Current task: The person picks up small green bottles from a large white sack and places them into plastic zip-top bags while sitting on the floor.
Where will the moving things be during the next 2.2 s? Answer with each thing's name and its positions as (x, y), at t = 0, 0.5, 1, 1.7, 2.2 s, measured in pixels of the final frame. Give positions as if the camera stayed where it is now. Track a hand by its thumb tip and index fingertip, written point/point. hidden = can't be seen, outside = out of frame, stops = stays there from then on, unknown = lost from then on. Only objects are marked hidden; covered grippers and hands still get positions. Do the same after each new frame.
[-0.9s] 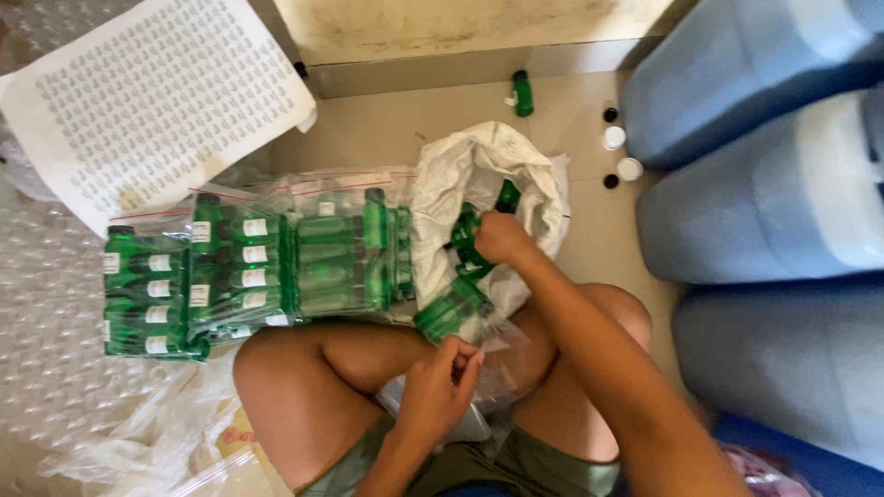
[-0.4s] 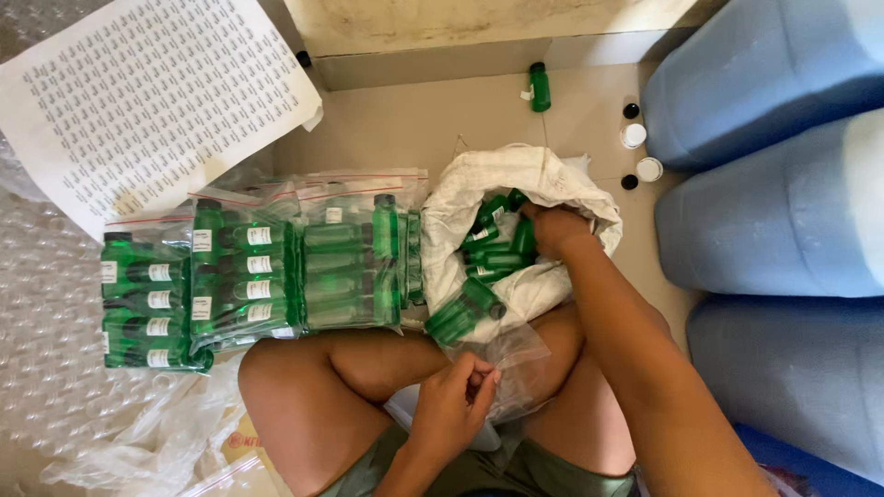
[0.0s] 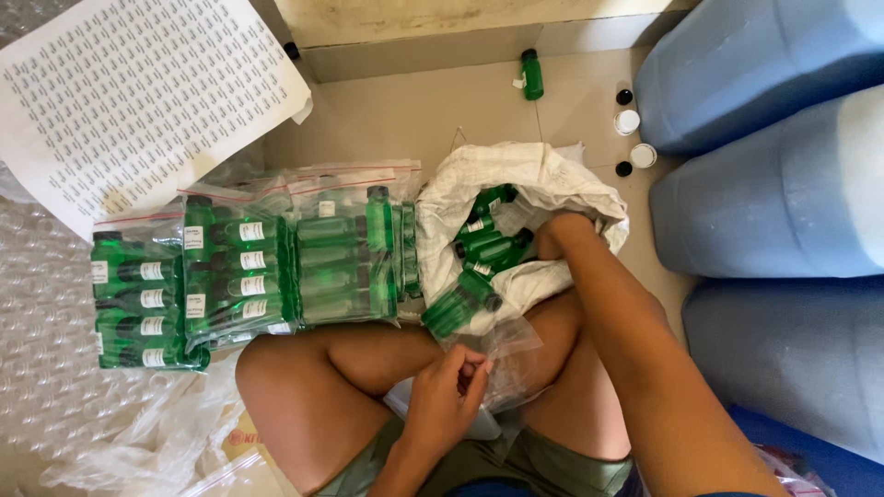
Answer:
clear zip-top bag with green bottles: (478, 326) (476, 325) (478, 326) (499, 367) (483, 372)
small green bottle with black cap: hidden (546, 218) (575, 326) (541, 388) (527, 390)
left hand: (488, 367)/(481, 369) (487, 360)/(481, 360) (476, 343)/(474, 348) (526, 382)/(525, 386) (507, 383)/(497, 384)
right hand: (544, 259)/(551, 263) (558, 233)/(565, 215) (562, 348)/(580, 299) (534, 404)/(545, 364) (522, 403)/(524, 382)

